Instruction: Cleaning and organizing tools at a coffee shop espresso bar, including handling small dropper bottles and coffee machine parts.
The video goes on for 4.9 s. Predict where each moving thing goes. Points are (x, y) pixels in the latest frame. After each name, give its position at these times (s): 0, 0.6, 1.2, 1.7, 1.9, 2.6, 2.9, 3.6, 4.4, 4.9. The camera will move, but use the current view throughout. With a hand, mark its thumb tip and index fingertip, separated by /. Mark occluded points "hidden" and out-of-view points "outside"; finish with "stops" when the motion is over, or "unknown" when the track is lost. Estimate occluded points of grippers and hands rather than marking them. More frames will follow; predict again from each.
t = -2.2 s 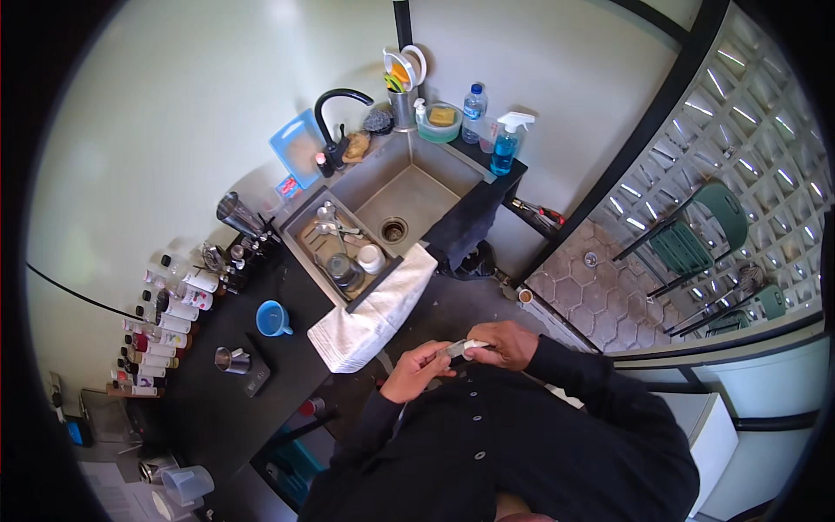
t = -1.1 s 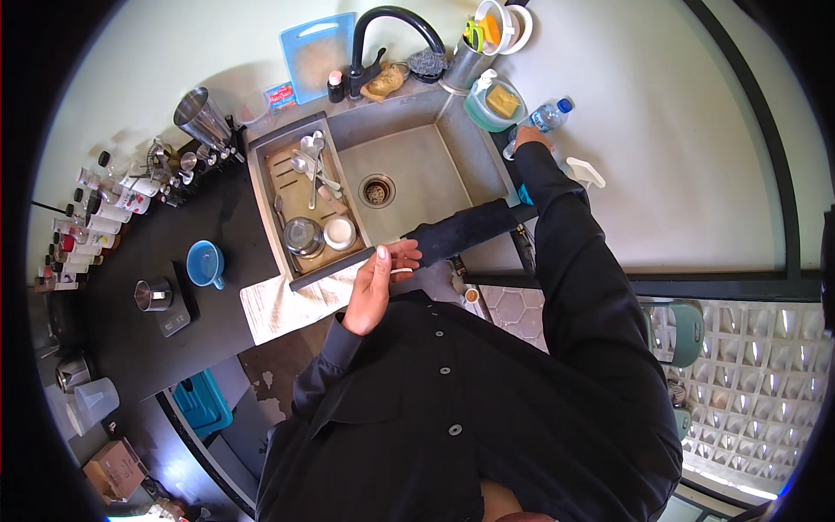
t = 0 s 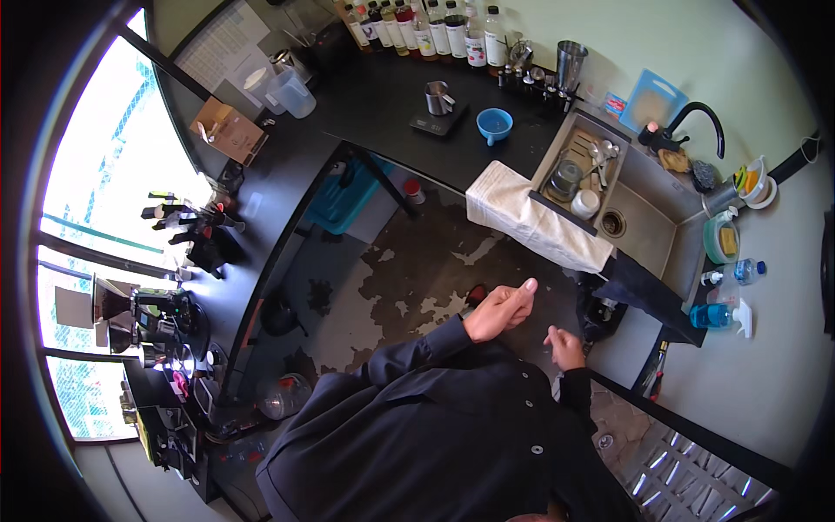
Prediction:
dropper bottle with yellow label: hidden hidden hidden (496, 174) (496, 174) (505, 181) (460, 231) (461, 175) (471, 112) (440, 77)
white dropper bottle cap: hidden hidden hidden hidden hidden hidden (466, 232) (460, 180) (467, 115) (452, 81)
left hand: (533, 286)/(515, 315) (386, 221)/(387, 244) (363, 245)/(370, 257) (375, 262)/(387, 269) (384, 281)/(395, 287) (419, 316)/(426, 322) (384, 276)/(387, 282) (440, 174)/(448, 152) (464, 123)/(477, 111) (448, 88)/(457, 78)
right hand: (551, 328)/(548, 345) (457, 240)/(460, 239) (523, 226)/(536, 234) (545, 210)/(554, 217) (534, 189)/(554, 195) (521, 160)/(524, 167) (457, 244)/(467, 239) (458, 189)/(466, 172) (462, 141)/(483, 116) (453, 102)/(459, 101)

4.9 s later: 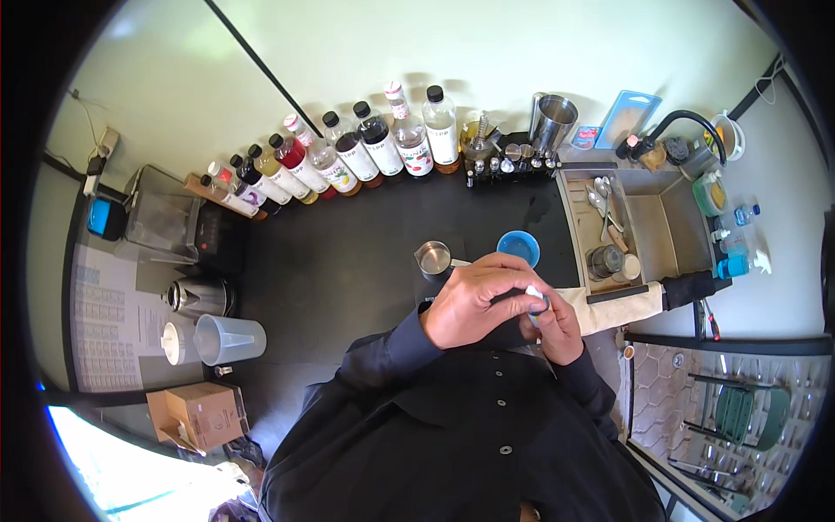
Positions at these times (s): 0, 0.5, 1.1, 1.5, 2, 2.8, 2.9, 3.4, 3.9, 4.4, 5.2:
dropper bottle with yellow label: (535, 311) (527, 281) (536, 279) (543, 272) (535, 253) (532, 249) (534, 246) (545, 252) (546, 258) (550, 253) (535, 340)
white dropper bottle cap: (534, 294) (515, 274) (523, 274) (505, 259) (489, 313) (489, 305) (490, 306) (489, 309) (490, 319) (480, 298) (510, 333)
left hand: (536, 307)/(543, 289) (508, 286)/(525, 240) (521, 282)/(525, 267) (509, 265)/(500, 254) (491, 317)/(486, 309) (490, 308)/(486, 305) (491, 310)/(486, 305) (489, 313)/(485, 305) (490, 323)/(488, 314) (479, 302)/(480, 296) (513, 341)/(511, 323)
right hand: (543, 314)/(520, 288) (515, 290)/(516, 262) (535, 289)/(530, 269) (549, 277)/(547, 263) (529, 257)/(537, 245) (530, 255)/(535, 246) (533, 250)/(539, 241) (548, 253)/(553, 246) (549, 256)/(551, 251) (564, 251)/(547, 251) (551, 317)/(528, 327)

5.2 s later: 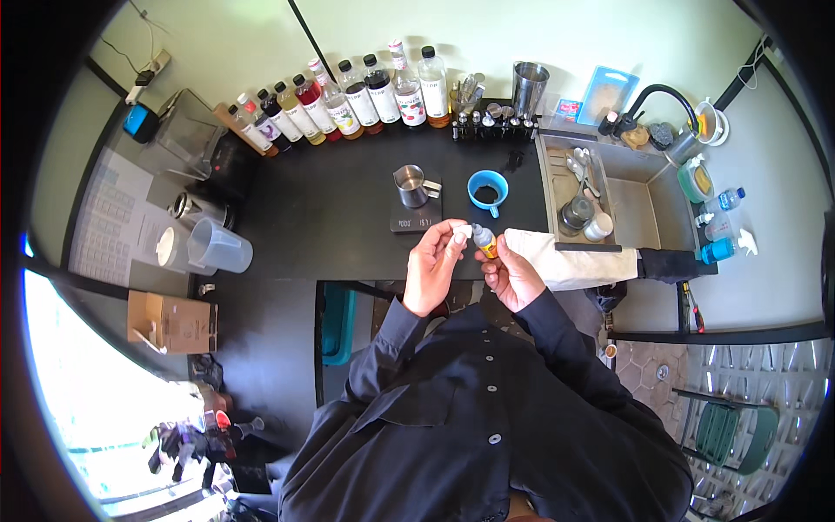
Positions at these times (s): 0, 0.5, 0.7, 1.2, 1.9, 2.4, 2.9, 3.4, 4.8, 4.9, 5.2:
dropper bottle with yellow label: (485, 241) (493, 320) (496, 343) (443, 459) outside outside (454, 486) (551, 402) (342, 354) (341, 377) (380, 476)
white dropper bottle cap: (462, 232) (472, 320) (471, 353) (424, 485) outside outside (433, 495) (539, 415) (316, 354) (316, 381) (364, 487)
left hand: (464, 237)/(465, 225) (473, 328)/(468, 318) (473, 361)/(464, 349) (428, 489)/(421, 483) outside outside (430, 502)/(426, 494) (537, 422)/(542, 408) (319, 424)/(310, 403) (340, 430)/(326, 416) (394, 478)/(375, 469)
right hand: (507, 234)/(485, 243) (508, 315)/(491, 317) (501, 354)/(497, 334) (448, 459)/(442, 456) outside outside (463, 483)/(457, 488) (565, 384)/(551, 418) (354, 351)/(352, 354) (352, 375)/(352, 377) (387, 467)/(396, 468)

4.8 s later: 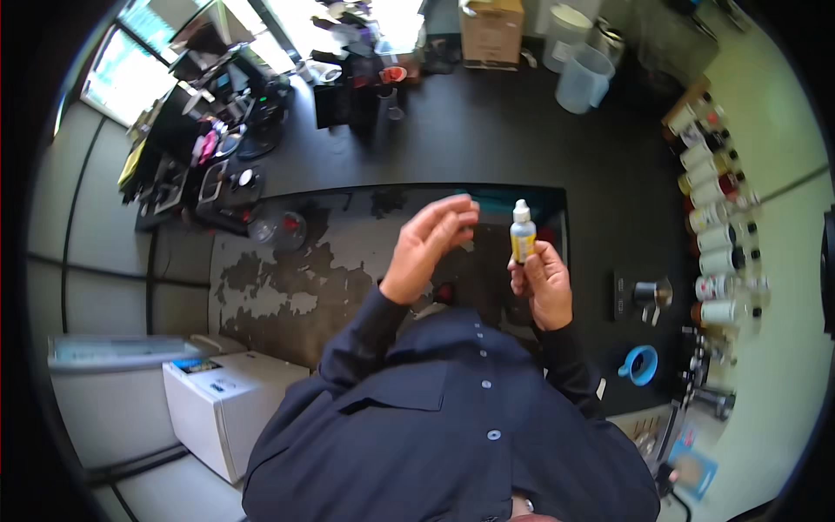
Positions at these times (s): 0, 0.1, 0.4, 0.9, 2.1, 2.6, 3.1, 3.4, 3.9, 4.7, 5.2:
dropper bottle with yellow label: (523, 239) (498, 237) (379, 275) (199, 341) (123, 323) (114, 289) (108, 270) (114, 261) (127, 261) (124, 265) (123, 255)
white dropper bottle cap: (522, 210) (491, 207) (361, 256) (185, 336) (118, 323) (111, 286) (106, 267) (113, 255) (127, 251) (122, 256) (122, 247)
white paper tissue: hidden hidden hidden hidden (128, 205) (128, 205) (127, 191) (130, 231) (120, 261) (134, 225) (134, 212)
left hand: (450, 214)/(466, 200) (441, 237)/(450, 217) (381, 295)/(387, 270) (198, 350)/(202, 330) (122, 323)/(127, 316) (111, 292)/(116, 286) (106, 272)/(110, 267) (112, 263)/(116, 260) (124, 261)/(131, 257) (123, 265)/(126, 265) (121, 255)/(125, 250)
right hand: (532, 256)/(520, 248) (506, 252)/(495, 247) (393, 285)/(387, 291) (224, 321)/(235, 329) (125, 275)/(130, 280) (130, 228)/(132, 227) (129, 185)/(130, 181) (137, 223)/(137, 222) (127, 266)/(128, 260) (139, 222)/(138, 218) (132, 199)/(141, 207)

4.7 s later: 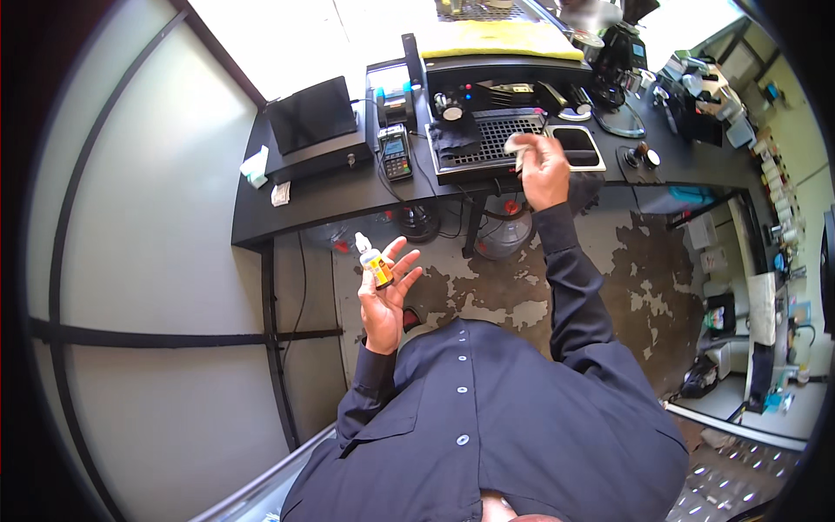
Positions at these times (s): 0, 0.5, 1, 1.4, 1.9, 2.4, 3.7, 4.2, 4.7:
dropper bottle with yellow label: (377, 268) (342, 246) (322, 221) (301, 229) (295, 235) (295, 240) (304, 239) (327, 222) (335, 218)
white dropper bottle cap: (363, 243) (331, 222) (317, 198) (296, 208) (289, 214) (289, 220) (301, 218) (326, 198) (339, 195)
white paper tissue: (517, 149) (456, 127) (473, 112) (482, 126) (490, 138) (500, 140) (463, 147) (399, 167) (316, 184)
left hand: (365, 271)/(394, 265) (330, 246)/(361, 230) (308, 219)/(341, 207) (294, 228)/(317, 224) (286, 234)/(310, 227) (287, 242)/(309, 236) (295, 242)/(319, 236) (317, 228)/(336, 216) (328, 222)/(340, 200)
right hand: (529, 147)/(521, 140) (466, 94)/(463, 125) (462, 106)/(493, 122) (465, 111)/(501, 114) (494, 142)/(500, 139) (515, 139)/(517, 132) (482, 114)/(479, 135) (420, 167)/(423, 155) (338, 197)/(329, 183)

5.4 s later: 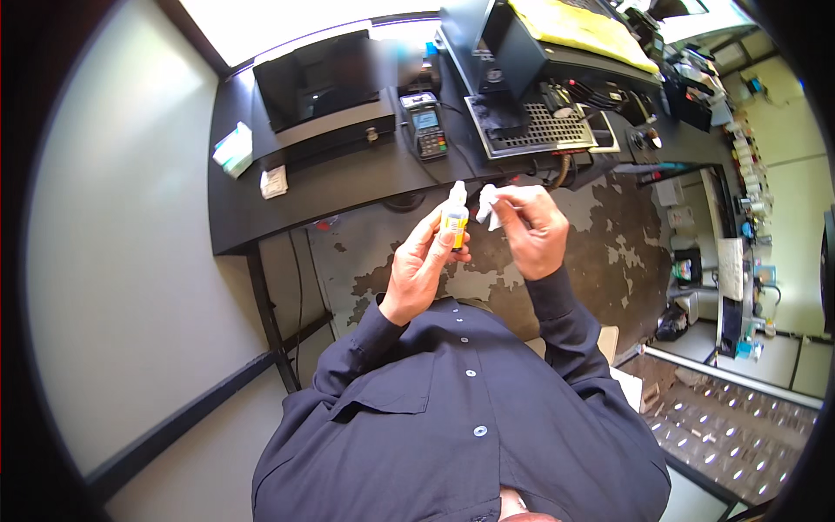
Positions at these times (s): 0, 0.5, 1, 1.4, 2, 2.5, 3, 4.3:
dropper bottle with yellow label: (454, 223) (565, 232) (652, 266) (681, 280) (713, 261) (728, 264) (744, 275) (755, 288)
white dropper bottle cap: (458, 193) (575, 209) (662, 251) (691, 271) (719, 258) (732, 265) (747, 274) (757, 289)
white paper tissue: (488, 205) (583, 220) (677, 255) (697, 274) (725, 257) (739, 263) (751, 292) (753, 297)
left hand: (447, 234)/(454, 205) (563, 241)/(566, 214) (654, 269)/(653, 250) (683, 282)/(682, 272) (715, 259)/(713, 259) (729, 263)/(729, 263) (745, 273)/(743, 272) (756, 286)/(755, 286)
right hand: (498, 206)/(504, 194) (589, 225)/(593, 216) (676, 263)/(687, 260) (698, 283)/(707, 282) (724, 266)/(725, 268) (738, 270)/(741, 274) (749, 296)/(751, 299) (751, 299)/(752, 303)

